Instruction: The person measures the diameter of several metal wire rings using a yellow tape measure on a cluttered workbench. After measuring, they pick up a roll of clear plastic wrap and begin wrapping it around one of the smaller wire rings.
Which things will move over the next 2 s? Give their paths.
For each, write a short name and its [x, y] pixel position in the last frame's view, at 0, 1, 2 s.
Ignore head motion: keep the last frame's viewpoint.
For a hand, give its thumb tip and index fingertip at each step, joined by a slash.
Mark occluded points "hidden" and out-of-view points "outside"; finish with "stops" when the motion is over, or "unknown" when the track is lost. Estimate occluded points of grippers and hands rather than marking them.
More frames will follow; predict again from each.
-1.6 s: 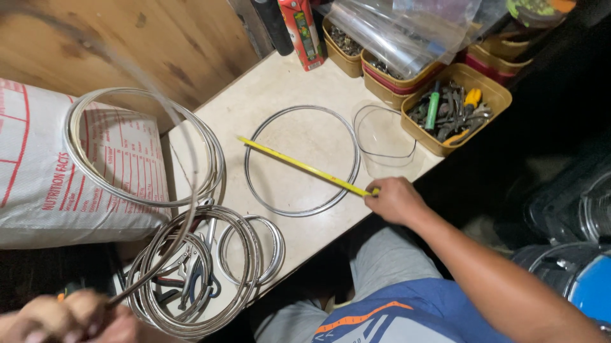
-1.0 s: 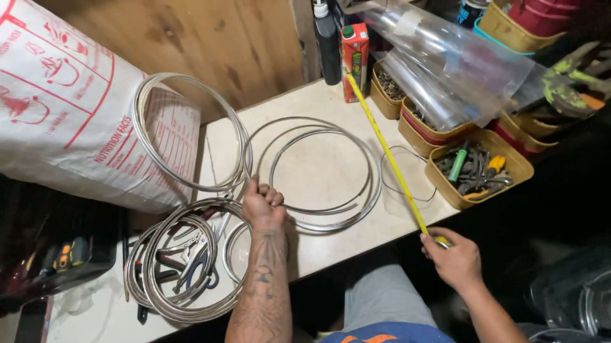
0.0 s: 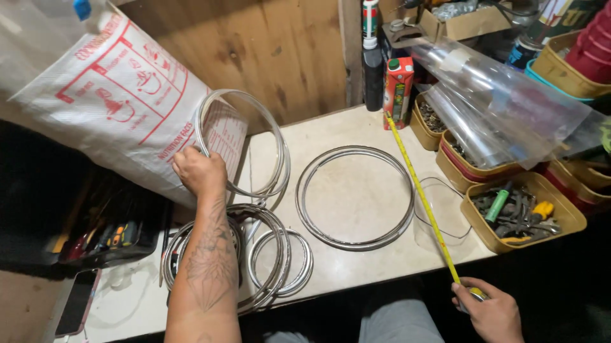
yellow tape measure: [471, 296] [476, 300] [490, 306]
bundle of large silver wire rings: [243, 144] [251, 143] [346, 189]
left hand: [211, 153]/[196, 153] [226, 149]/[215, 146] [364, 242]/[362, 237]
right hand: [455, 284]/[457, 285] [459, 289]/[459, 288] [474, 292]/[473, 291]

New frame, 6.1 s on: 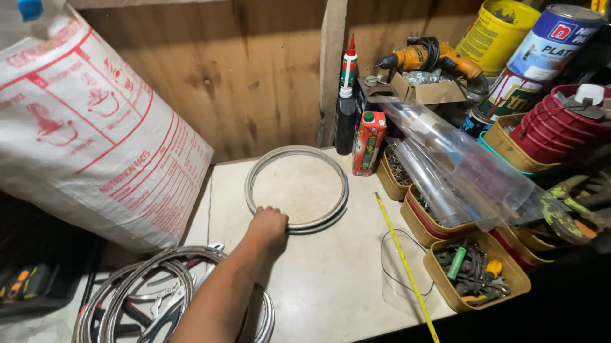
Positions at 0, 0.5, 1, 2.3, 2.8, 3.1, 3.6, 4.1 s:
yellow tape measure: hidden hidden outside [365, 296] stops
bundle of large silver wire rings: [297, 189] [294, 176] [299, 174] stops
large brownish wire coil: [164, 307] [164, 307] [164, 307] [170, 312] [219, 225] [277, 163] [298, 169] [299, 171]
left hand: [287, 234]/[282, 229] [299, 203]/[297, 202] [318, 291]/[309, 276] [119, 341]/outside [166, 246]/[172, 266] [240, 167]/[242, 182] [276, 177]/[277, 176] [281, 168]/[274, 168]

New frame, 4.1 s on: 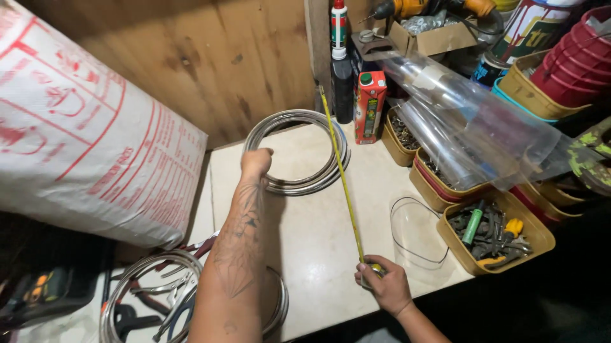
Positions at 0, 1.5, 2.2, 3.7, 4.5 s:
medium brownish wire coil: [156, 301] [156, 301] [151, 302] [292, 144] [285, 159]
left hand: [272, 149]/[266, 150] [215, 342]/[213, 323] [172, 339]/[164, 329] [294, 155]/[297, 151] outside
right hand: [361, 265]/[361, 263] [359, 258]/[362, 252] [359, 258]/[362, 253] [360, 260]/[359, 258] [357, 260]/[368, 239]

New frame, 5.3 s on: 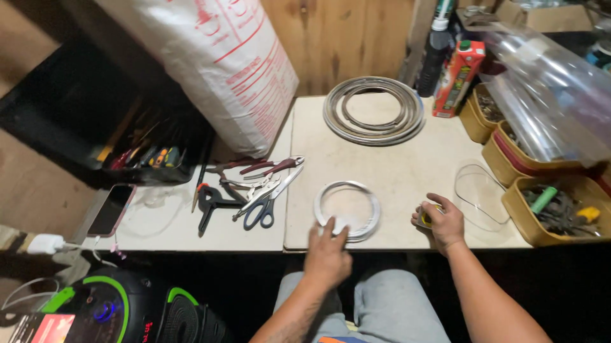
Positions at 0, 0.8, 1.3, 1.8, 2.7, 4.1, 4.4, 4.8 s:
yellow tape measure: [428, 215] [230, 196] [207, 165] stops
small silver ring with clear film: [347, 211] [366, 207] [366, 207] [366, 207] [366, 207] [366, 207] [366, 207] [359, 207]
pair of small silver rings: [347, 209] [366, 206] [366, 206] [366, 206] [366, 206] [366, 206] [369, 203] [401, 182]
left hand: [345, 255]/[348, 227] [223, 187]/[238, 190] [374, 246]/[360, 217] [358, 238]/[343, 209] [392, 267]/[360, 202] [335, 220]/[328, 208] [332, 216]/[326, 207] [333, 209]/[326, 209]
right hand: [424, 202]/[425, 196] [375, 242]/[377, 230] [357, 237]/[341, 221] [340, 231]/[342, 210] [360, 213]/[377, 206] [345, 272]/[347, 261] [364, 232]/[368, 226] [402, 209]/[403, 202]

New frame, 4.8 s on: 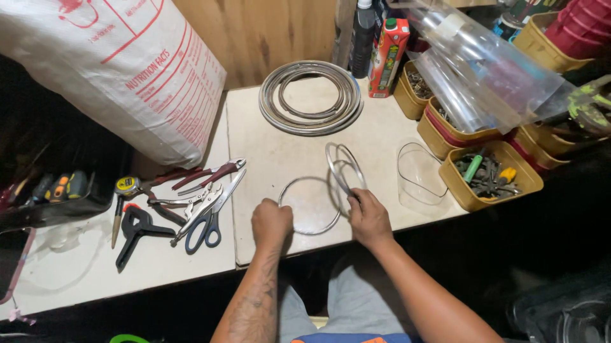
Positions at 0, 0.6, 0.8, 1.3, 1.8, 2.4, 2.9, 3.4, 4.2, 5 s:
small silver ring with clear film: [309, 205] [294, 215] [287, 202] [291, 204] [290, 205] [290, 197] [293, 200] [293, 198] [341, 155] [369, 142]
pair of small silver rings: [347, 171] [349, 178] [349, 178] [349, 178] [349, 178] [349, 178] [349, 178] [349, 178] [349, 178] [344, 193]
left hand: [283, 210]/[276, 210] [267, 211]/[260, 213] [259, 203]/[254, 199] [260, 208]/[259, 206] [260, 209]/[258, 208] [247, 200]/[260, 208] [262, 206]/[264, 206] [262, 208]/[263, 205] [259, 204]/[262, 204] [254, 200]/[264, 208]
right hand: [351, 199]/[351, 192] [316, 222]/[325, 216] [316, 214]/[323, 199] [320, 208]/[323, 200] [320, 208]/[324, 200] [322, 197]/[326, 192] [322, 202]/[327, 194] [323, 203]/[326, 196] [356, 172]/[359, 167] [325, 214]/[330, 199]

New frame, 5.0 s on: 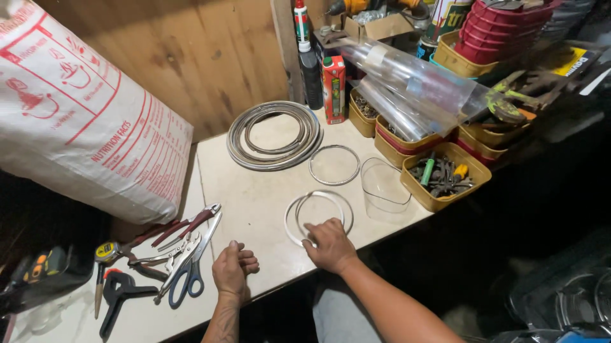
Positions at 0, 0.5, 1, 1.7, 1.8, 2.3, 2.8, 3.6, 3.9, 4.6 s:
pair of small silver rings: [318, 218] [300, 229] [288, 229] [288, 229] [288, 229] [287, 230] [258, 200] stops
curled clear plastic sheet: [385, 190] [385, 190] [385, 190] [351, 183] [329, 197] [344, 197] [340, 197] [315, 211] [312, 224] [312, 225]
left hand: [232, 242]/[244, 248] [229, 241]/[244, 246] [227, 243]/[242, 247] [237, 244]/[244, 248] [240, 246]/[244, 247] [305, 275]/[300, 255] [274, 234]/[266, 227] [319, 247]/[317, 232] [320, 253]/[315, 239] [312, 244]/[309, 243]
right hand: [304, 242]/[305, 227] [297, 258]/[301, 254] [330, 238]/[321, 230] [380, 203]/[390, 172] [367, 215]/[375, 180] [359, 208]/[374, 181] [359, 212]/[371, 182] [347, 219]/[353, 196] [327, 250]/[324, 230] [323, 242]/[323, 240]

